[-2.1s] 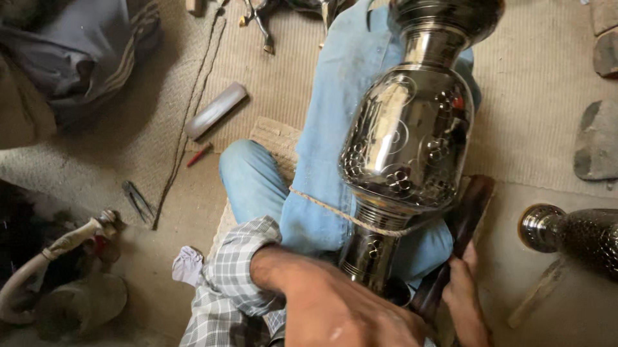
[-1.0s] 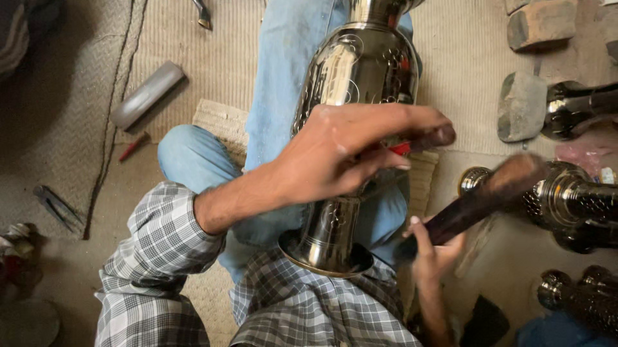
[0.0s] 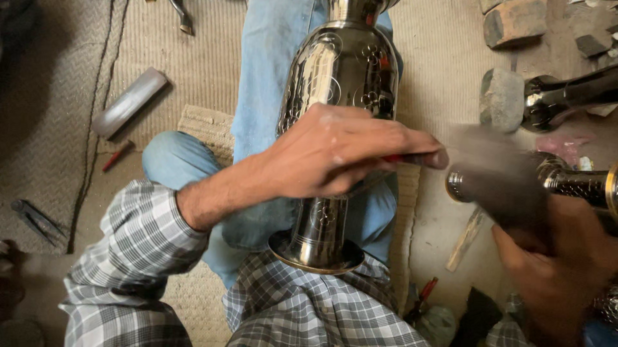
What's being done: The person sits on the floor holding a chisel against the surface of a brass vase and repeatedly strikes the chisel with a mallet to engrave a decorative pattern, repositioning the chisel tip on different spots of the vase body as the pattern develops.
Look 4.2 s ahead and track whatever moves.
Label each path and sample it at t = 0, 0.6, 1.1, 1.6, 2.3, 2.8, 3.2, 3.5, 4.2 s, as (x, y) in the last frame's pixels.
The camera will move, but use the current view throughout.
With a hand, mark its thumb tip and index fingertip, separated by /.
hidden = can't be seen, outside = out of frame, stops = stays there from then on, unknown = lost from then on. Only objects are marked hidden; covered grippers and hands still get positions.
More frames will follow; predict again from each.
red-banded metal chisel: (404, 157) (416, 180) (409, 202) (401, 203) (397, 203) (410, 196) (409, 196) (412, 188) (352, 142)
dark wooden mallet: (502, 188) (481, 214) (505, 261) (479, 255) (475, 248) (488, 243) (509, 253) (512, 247) (467, 155)
left hand: (388, 153)/(427, 141) (391, 191)/(463, 184) (390, 194)/(418, 206) (383, 196)/(438, 215) (368, 190)/(426, 205) (390, 204)/(449, 201) (381, 201)/(444, 199) (383, 187)/(446, 177) (345, 158)/(348, 122)
right hand: (515, 222)/(548, 201) (441, 223)/(490, 213) (422, 217)/(442, 219) (430, 220)/(449, 221) (430, 218)/(470, 213) (423, 231)/(479, 233) (437, 229)/(466, 231) (459, 226)/(497, 223) (473, 194)/(511, 155)

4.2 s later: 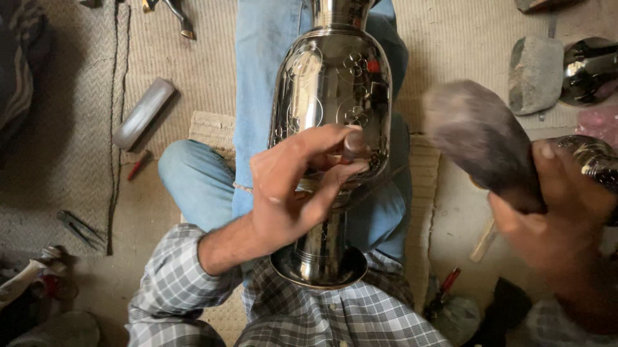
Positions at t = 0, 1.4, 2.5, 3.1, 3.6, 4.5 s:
red-banded metal chisel: (351, 147) (369, 137) (396, 167) (408, 187) (408, 207) (412, 206)
dark wooden mallet: (488, 145) (551, 175) (516, 173) (501, 209) (537, 265) (532, 259)
left hand: (346, 162)/(344, 129) (366, 159)/(390, 124) (371, 175)/(415, 148) (381, 200)/(446, 183) (368, 202)/(443, 205) (379, 205)/(442, 206)
right hand: (496, 184)/(537, 146) (491, 216)/(519, 188) (487, 206)/(505, 184) (459, 232)/(502, 212) (461, 235)/(476, 241) (454, 241)/(481, 238)

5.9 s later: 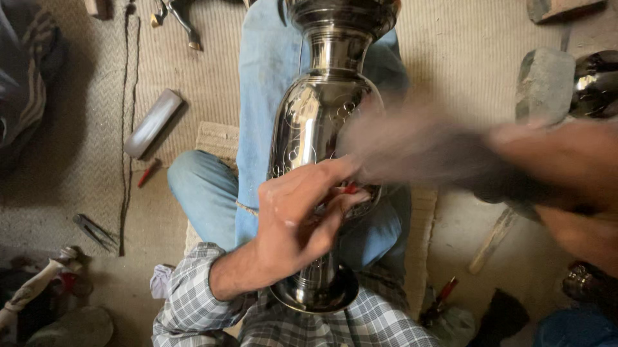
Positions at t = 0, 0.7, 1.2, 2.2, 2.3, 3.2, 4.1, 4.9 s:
red-banded metal chisel: (351, 185) (344, 169) (386, 179) (406, 214) (406, 225) (402, 192) (366, 178) (306, 173)
dark wooden mallet: (454, 156) (422, 113) (498, 130) (486, 227) (496, 242) (542, 238) (541, 141) (401, 87)
left hand: (345, 195)/(352, 166) (340, 183)/(334, 151) (369, 193)/(401, 156) (378, 218)/(437, 215) (379, 227)/(439, 236) (352, 199)/(420, 172) (351, 194)/(374, 152) (332, 186)/(298, 163)
right hand: (513, 194)/(503, 135) (506, 160)/(464, 87) (497, 207)/(508, 145) (435, 248)/(476, 231) (439, 252)/(473, 245) (492, 222)/(541, 220) (488, 193)/(494, 159) (491, 134)/(475, 84)

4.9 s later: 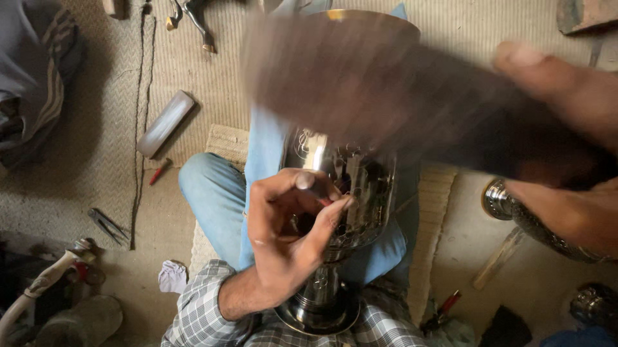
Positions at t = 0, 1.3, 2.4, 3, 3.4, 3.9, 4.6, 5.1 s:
red-banded metal chisel: (313, 189) (402, 200) (413, 248) (395, 191) (368, 185) (325, 174) (359, 170) (395, 184)
dark wooden mallet: (415, 101) (562, 162) (538, 310) (509, 169) (462, 152) (490, 60) (580, 64) (562, 128)
left hand: (338, 203)/(305, 179) (374, 212)/(426, 181) (382, 253)/(442, 265) (363, 206)/(411, 170) (347, 203)/(368, 153) (347, 187)/(320, 158) (359, 187)/(356, 146) (380, 204)/(412, 159)
right hand: (506, 156)/(494, 105) (494, 235)/(512, 208) (458, 264)/(477, 267) (495, 225)/(520, 189) (512, 196)/(505, 141) (524, 150)/(496, 67) (538, 163)/(516, 90) (524, 213)/(540, 196)

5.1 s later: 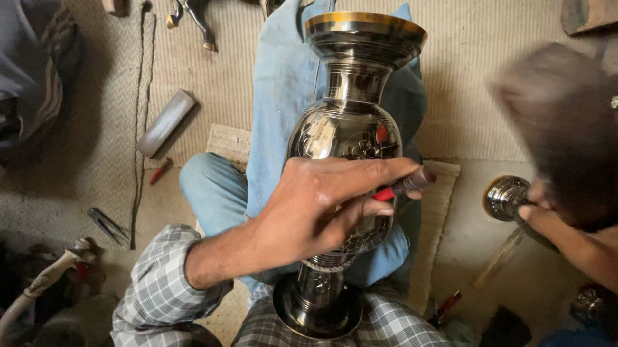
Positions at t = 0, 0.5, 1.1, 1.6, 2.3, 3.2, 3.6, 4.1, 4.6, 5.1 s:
red-banded metal chisel: (398, 187) (414, 206) (422, 242) (421, 230) (388, 182) (323, 333) outside (416, 205) (429, 226) (425, 221)
dark wooden mallet: (565, 130) (571, 200) (546, 298) (523, 246) (582, 155) (542, 147) (480, 221) (505, 238) (519, 301) (539, 254)
left hand: (383, 207)/(416, 162) (385, 217)/(438, 186) (388, 249)/(456, 259) (371, 224)/(463, 230) (353, 202)/(396, 150) outside outside (399, 213)/(448, 199) (398, 232)/(463, 234) (404, 212)/(457, 214)
right hand: (525, 214)/(542, 197) (503, 244)/(522, 218) (490, 264)/(515, 271) (479, 260)/(510, 250) (528, 209)/(547, 185) (465, 190)/(506, 167) (417, 212)/(436, 209) (429, 241)/(476, 226) (467, 275)/(553, 294) (477, 250)/(556, 243)

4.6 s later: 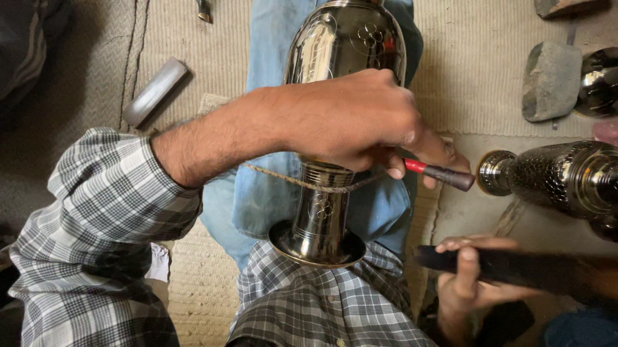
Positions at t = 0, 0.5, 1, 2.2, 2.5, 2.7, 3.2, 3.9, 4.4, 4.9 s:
red-banded metal chisel: (431, 171) (428, 161) (423, 152) (427, 186) (432, 181) (431, 182) (370, 114) (406, 147) (380, 133) (403, 149)
dark wooden mallet: (521, 270) (537, 218) (513, 177) (495, 213) (540, 255) (551, 236) (549, 168) (565, 156) outside (570, 159)
left hand: (399, 182)/(466, 172) (405, 156)/(460, 147) (386, 152)/(460, 132) (384, 178)/(417, 182) (396, 183)/(474, 178) (390, 173)/(477, 175) (372, 139)/(384, 84) (390, 159)/(423, 125) (365, 142)/(383, 103) (372, 157)/(409, 123)
right hand: (467, 247)/(555, 260) (475, 222)/(552, 205) (501, 224)/(544, 208) (466, 233)/(523, 232) (483, 239)/(583, 243) (481, 228)/(528, 221) (486, 198)/(543, 172) (566, 191)/(585, 163) (564, 169)/(583, 115) (554, 191)/(594, 140)

